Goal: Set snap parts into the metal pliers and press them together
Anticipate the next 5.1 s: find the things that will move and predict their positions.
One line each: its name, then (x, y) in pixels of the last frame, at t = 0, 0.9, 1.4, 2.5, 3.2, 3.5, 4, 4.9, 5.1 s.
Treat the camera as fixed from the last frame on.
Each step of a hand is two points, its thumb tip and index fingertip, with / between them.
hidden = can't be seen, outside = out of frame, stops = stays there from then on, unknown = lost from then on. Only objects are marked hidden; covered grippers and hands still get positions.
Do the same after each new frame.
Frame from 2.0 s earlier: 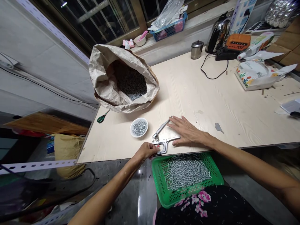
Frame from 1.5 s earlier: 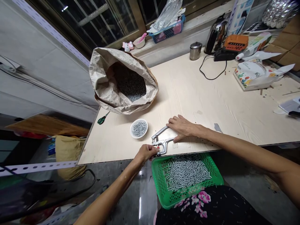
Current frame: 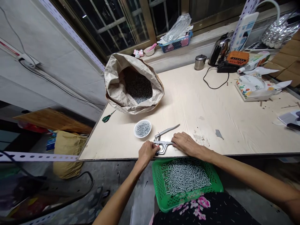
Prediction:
silver metal snap pliers: (164, 143) (165, 137) (165, 137) (164, 141) (166, 143) (166, 142) (166, 143) (175, 137) (175, 136)
left hand: (158, 147)/(156, 151) (144, 126)/(147, 128) (148, 128)/(149, 130) (162, 148)/(157, 151) (163, 150)/(159, 153) (165, 150)/(159, 154) (164, 150)/(159, 153) (176, 138)/(175, 138) (176, 139)/(176, 137)
right hand: (173, 144)/(173, 144) (176, 136)/(176, 138) (175, 135)/(176, 138) (174, 139)/(176, 141) (173, 133)/(172, 131) (169, 127)/(171, 128) (178, 147)/(171, 127) (178, 137)/(180, 137) (177, 138)/(178, 134)

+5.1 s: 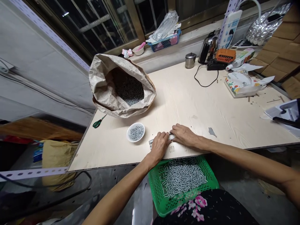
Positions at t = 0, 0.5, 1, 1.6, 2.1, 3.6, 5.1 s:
silver metal snap pliers: (170, 137) (160, 144) stops
left hand: (171, 141)/(171, 139) (155, 148)/(152, 152) (155, 157)/(155, 159) (134, 133)/(133, 134) (135, 132)/(136, 131) (154, 150)/(153, 151) (157, 154)/(152, 157)
right hand: (172, 140)/(172, 135) (172, 125)/(170, 128) (172, 126)/(171, 128) (172, 126)/(171, 129) (173, 126)/(171, 129) (170, 145)/(171, 148) (170, 149)/(163, 131)

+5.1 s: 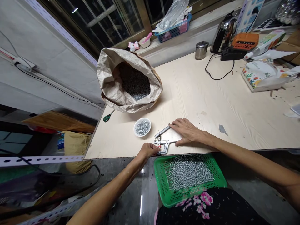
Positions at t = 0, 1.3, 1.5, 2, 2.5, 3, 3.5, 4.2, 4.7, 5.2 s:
silver metal snap pliers: (165, 141) (170, 135) (162, 139) (161, 139) (160, 140) (159, 140) (167, 136) (167, 135) (167, 138) (167, 140)
left hand: (163, 148)/(158, 152) (168, 137)/(167, 130) (155, 140)/(154, 141) (155, 146)/(155, 149) (172, 160)/(175, 158) (178, 152)/(178, 143) (139, 125)/(143, 127) (154, 135)/(155, 136) (163, 142)/(160, 145) (164, 146)/(160, 148)
right hand: (175, 144)/(169, 126) (176, 141)/(174, 128) (176, 132)/(174, 125) (175, 123)/(174, 126) (175, 123)/(174, 127) (174, 121)/(174, 124) (181, 117)/(180, 120) (181, 117)/(180, 120) (180, 117)/(179, 120) (179, 117)/(177, 121)

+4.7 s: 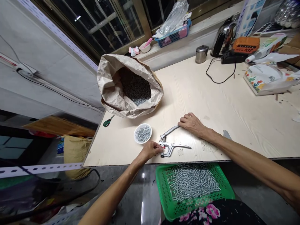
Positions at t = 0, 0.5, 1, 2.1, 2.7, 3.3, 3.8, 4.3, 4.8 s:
silver metal snap pliers: (169, 144) (169, 146) (169, 148) (170, 148) (171, 149) (180, 147) (177, 146) (167, 150) (164, 147)
left hand: (165, 149)/(162, 152) (167, 153)/(162, 156) (167, 155)/(161, 160) (170, 156)/(163, 159) (169, 156)/(164, 159) (180, 153)/(182, 139) (179, 150)/(179, 142) (161, 155)/(158, 159) (160, 159)/(161, 161)
right hand: (182, 122)/(181, 125) (181, 122)/(179, 126) (180, 123)/(178, 127) (184, 130)/(184, 134) (183, 153)/(182, 140) (185, 155)/(182, 142) (182, 149)/(181, 142) (182, 136)/(179, 136) (180, 134)/(179, 136)

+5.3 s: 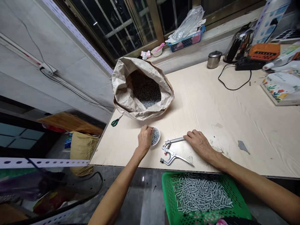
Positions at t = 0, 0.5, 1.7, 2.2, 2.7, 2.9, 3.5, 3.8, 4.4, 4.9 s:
left hand: (152, 129)/(153, 129) (152, 130)/(153, 131) (167, 157)/(165, 158) (167, 162)/(164, 163) (168, 162)/(163, 165) (167, 162)/(163, 165) (167, 162)/(163, 164) (169, 161)/(163, 163) (169, 162)/(164, 163) (177, 158)/(175, 149)
right hand: (189, 138)/(186, 140) (189, 139)/(186, 140) (187, 136)/(182, 136) (185, 135)/(184, 137) (181, 133)/(180, 135) (180, 133)/(179, 135) (182, 133)/(180, 135) (183, 133)/(181, 136) (185, 160)/(179, 137) (185, 157)/(178, 142)

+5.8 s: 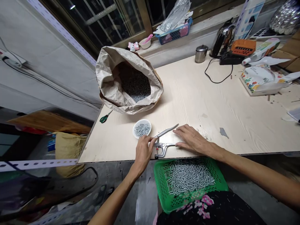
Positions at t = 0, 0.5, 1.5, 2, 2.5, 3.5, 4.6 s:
silver metal snap pliers: (163, 144) (161, 142) (161, 143) (162, 143) (159, 138) (162, 143) (163, 144)
left hand: (157, 139)/(156, 141) (155, 149)/(154, 152) (146, 132)/(147, 133) (156, 136)/(157, 139) (166, 146)/(165, 145) (160, 150)/(157, 152) (162, 152)/(155, 155)
right hand: (177, 145)/(173, 134) (170, 140)/(172, 141) (171, 139)/(172, 141) (165, 136)/(162, 133) (163, 141)/(163, 143) (176, 139)/(176, 144) (177, 142)/(176, 146)

